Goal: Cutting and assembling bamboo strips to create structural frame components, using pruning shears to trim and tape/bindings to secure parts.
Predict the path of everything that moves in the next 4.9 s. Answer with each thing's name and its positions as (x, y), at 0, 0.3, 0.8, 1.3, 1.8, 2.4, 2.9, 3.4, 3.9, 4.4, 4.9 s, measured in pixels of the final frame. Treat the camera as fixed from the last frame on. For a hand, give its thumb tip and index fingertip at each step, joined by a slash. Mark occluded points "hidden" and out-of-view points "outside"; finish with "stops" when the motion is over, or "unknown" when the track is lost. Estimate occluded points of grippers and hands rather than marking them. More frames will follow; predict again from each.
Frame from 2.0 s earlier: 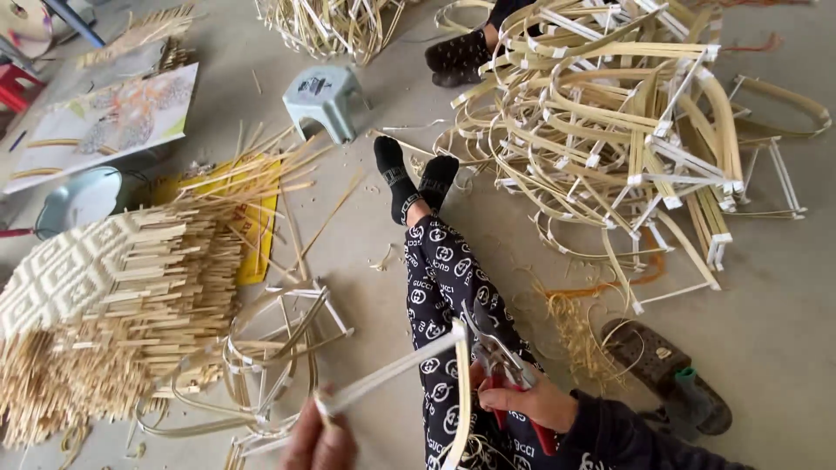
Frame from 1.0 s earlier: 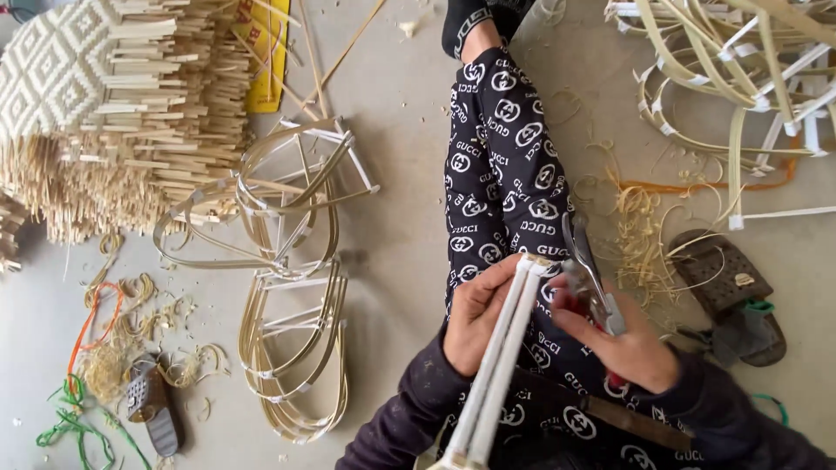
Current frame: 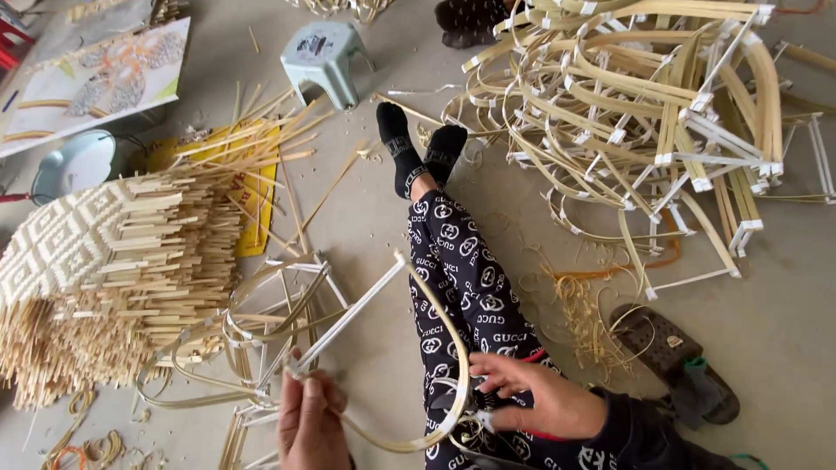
red-handled pruning shears: (486, 413) (469, 383) stops
D-shaped bamboo frame pair with white bindings: (389, 352) (479, 326) (531, 315) (506, 294) hidden hidden hidden hidden hidden hidden hidden
D-shaped bamboo frame pair with white bindings: (277, 311) (277, 311) (277, 311) (277, 311) (238, 310) (309, 351) (277, 339) (384, 328) (290, 381) (212, 469) (206, 413)
left hand: (314, 387)/(304, 355) (417, 423)/(404, 361) (438, 456)/(450, 432) (359, 393)/(354, 374) (288, 325)/(267, 305) (336, 407)/(328, 380) (318, 423)/(333, 399) (378, 460)/(406, 438) (327, 383)/(333, 347) (347, 381)/(346, 351) (308, 411)/(295, 371)
right hand: (496, 416)/(477, 356) (504, 351)/(496, 333) (530, 329)/(523, 315) (558, 336)/(550, 320) (536, 331)/(528, 322) (478, 402)/(471, 391) (488, 366)/(476, 349) (497, 337)/(483, 317) (488, 451)/(482, 416) outside/(433, 446) (470, 398)/(450, 360)

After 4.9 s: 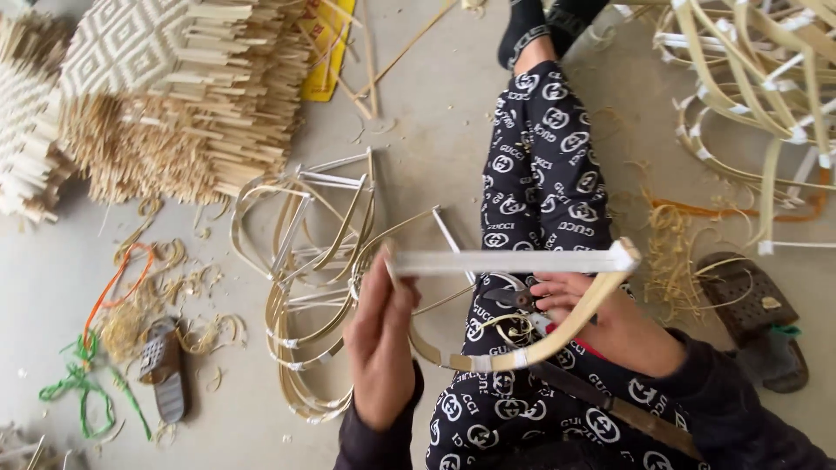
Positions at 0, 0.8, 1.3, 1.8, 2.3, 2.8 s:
D-shaped bamboo frame pair with white bindings: (503, 300) (634, 293) (577, 312) (540, 303) (567, 333) (613, 373)
gray cloth with green trim: (768, 355) (768, 355) (768, 355) (745, 359) (778, 336) (554, 318)
left hand: (401, 293)/(389, 249) (501, 409)/(514, 346) (483, 284)/(498, 239) (501, 233)/(534, 242) (517, 245)/(542, 232) (541, 267)/(575, 262)
right hand: (553, 325)/(538, 281) (575, 303)/(553, 287) (565, 314)/(548, 299) (723, 351)/(762, 323) (770, 346)/(805, 333) (558, 335)/(555, 308)

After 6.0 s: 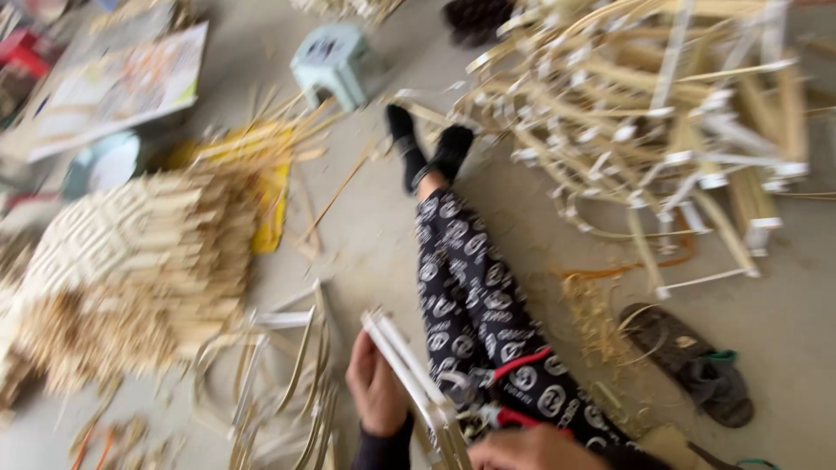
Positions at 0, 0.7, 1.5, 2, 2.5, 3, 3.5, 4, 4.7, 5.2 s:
red-handled pruning shears: (494, 394) (473, 369) (517, 329) (516, 350) (539, 366) (650, 361) (529, 414) (526, 416) (527, 405) (488, 346)
D-shaped bamboo frame pair with white bindings: (415, 392) (440, 458) (446, 380) (544, 466) outside outside outside outside outside (434, 397)
left hand: (379, 343)/(381, 319) (435, 373)/(449, 351) (373, 383)/(362, 342) (495, 403)/(500, 371) (502, 412)/(508, 389) (486, 407)/(496, 384) (470, 410)/(483, 389) (471, 420)/(485, 399) (461, 410)/(473, 394) (356, 362)/(357, 331)

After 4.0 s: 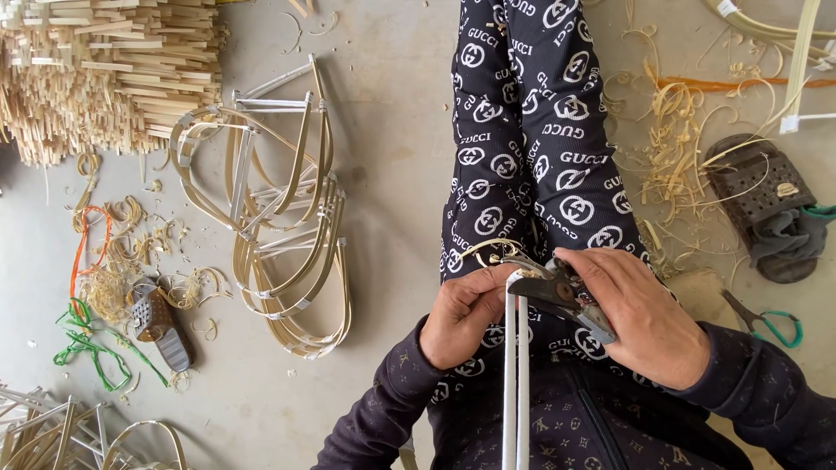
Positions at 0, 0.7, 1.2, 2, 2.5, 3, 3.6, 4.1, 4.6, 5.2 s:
red-handled pruning shears: (568, 292) (555, 269) (542, 210) (530, 208) (530, 208) (530, 208) (530, 208) (527, 210) (637, 160) (559, 268)
D-shaped bamboo frame pair with white bindings: (515, 372) (501, 372) (464, 261) (658, 195) (542, 197) hidden hidden hidden hidden hidden
D-shaped bamboo frame pair with white bindings: (281, 157) (281, 157) (281, 157) (281, 157) (281, 157) (281, 157) (94, 202) (218, 201) (526, 201) (459, 314)
left hand: (508, 294)/(529, 273) (495, 280)/(514, 264) (372, 213)/(372, 173) (522, 357)/(529, 331) (434, 263)/(429, 222) (305, 185)/(273, 168) (150, 279)/(142, 262) (211, 302)/(213, 275) (430, 350)/(452, 331) (527, 243)/(529, 216)
right hand: (597, 328)/(558, 242) (566, 281)/(559, 248) (567, 288)/(546, 209) (624, 208)/(607, 169) (627, 263)/(605, 224) (709, 147)/(695, 133) (527, 246)/(510, 215) (540, 249)/(529, 182) (600, 206)/(589, 172) (521, 291)/(518, 260)

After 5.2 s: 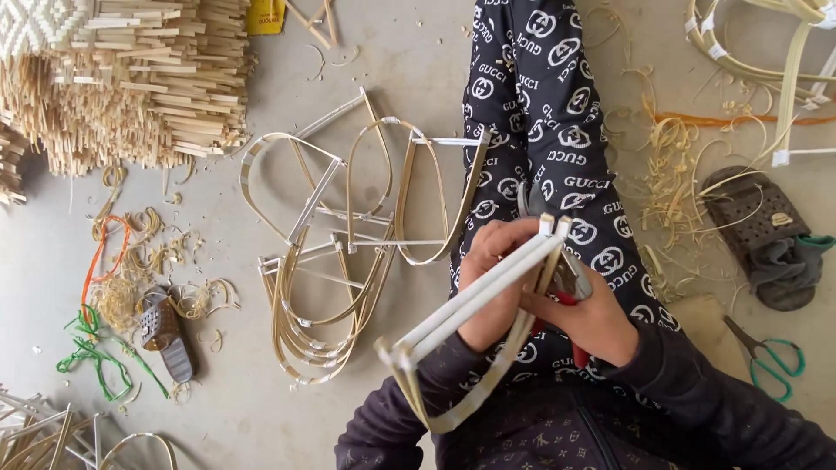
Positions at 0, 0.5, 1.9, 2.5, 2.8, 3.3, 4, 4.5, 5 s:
red-handled pruning shears: (570, 281) (632, 271) (567, 287) (583, 311) (578, 309) (576, 306) (621, 232) (577, 247) (769, 259)
D-shaped bamboo frame pair with white bindings: (470, 320) (513, 366) (567, 389) (519, 373) (529, 371) (518, 380) (445, 225) (503, 359) (532, 366)
left hand: (539, 250)/(541, 225) (527, 276)/(548, 263) (528, 327)/(570, 313) (502, 301)/(522, 279) (500, 303)/(521, 277) (514, 312)/(537, 292) (386, 282)/(370, 227) (534, 280)/(543, 246) (528, 283)/(546, 262)
right hand: (531, 300)/(529, 270) (618, 283)/(616, 234) (575, 298)/(572, 263) (592, 351)/(557, 263) (604, 348)/(564, 265) (593, 342)/(558, 259) (588, 285)/(566, 237) (542, 292)/(536, 268) (711, 248)/(718, 244)

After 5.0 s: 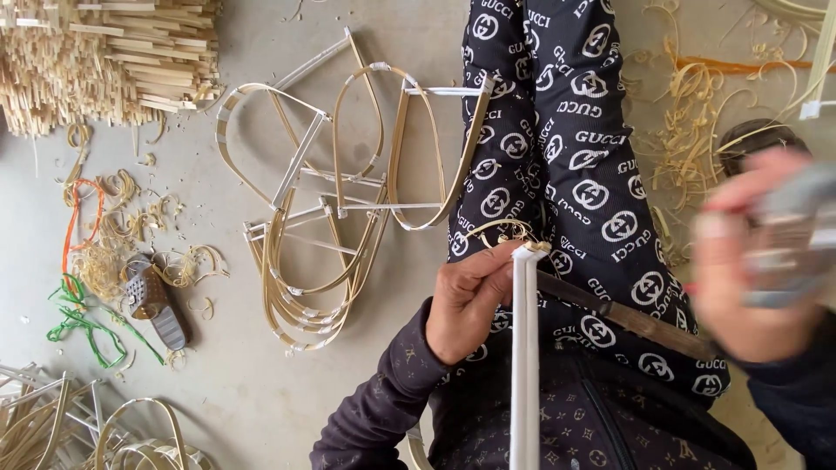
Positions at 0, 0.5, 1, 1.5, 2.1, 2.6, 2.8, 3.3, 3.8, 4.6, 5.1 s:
red-handled pruning shears: (784, 242) (569, 278) (566, 286) (556, 270) (521, 195) (528, 199) (528, 199) (528, 199) (528, 199) (673, 205) (685, 220)
D-shaped bamboo frame pair with white bindings: (522, 359) (521, 366) (509, 370) (505, 368) (464, 261) (580, 195) (592, 196) (687, 99) hidden hidden hidden
D-shaped bamboo frame pair with white bindings: (438, 146) (438, 146) (438, 146) (438, 146) (438, 146) (438, 146) (438, 146) (438, 146) (419, 153) (357, 280) (500, 369)
left hand: (517, 270)/(537, 245) (507, 275)/(526, 252) (503, 288)/(523, 267) (495, 278)/(515, 257) (369, 208)/(373, 172) (518, 333)/(532, 246) (529, 355)/(555, 315) (421, 229)/(413, 202) (408, 189)/(410, 172) (344, 211)/(370, 176) (490, 287)/(514, 276)
right hand: (716, 224)/(724, 220) (596, 317)/(565, 233) (583, 326)/(555, 240) (567, 282)/(554, 244) (557, 260)/(561, 167) (602, 219)/(587, 190) (603, 215)/(594, 185) (683, 191)/(661, 154) (570, 247)/(574, 176) (630, 240)/(608, 179) (643, 210)/(652, 206)

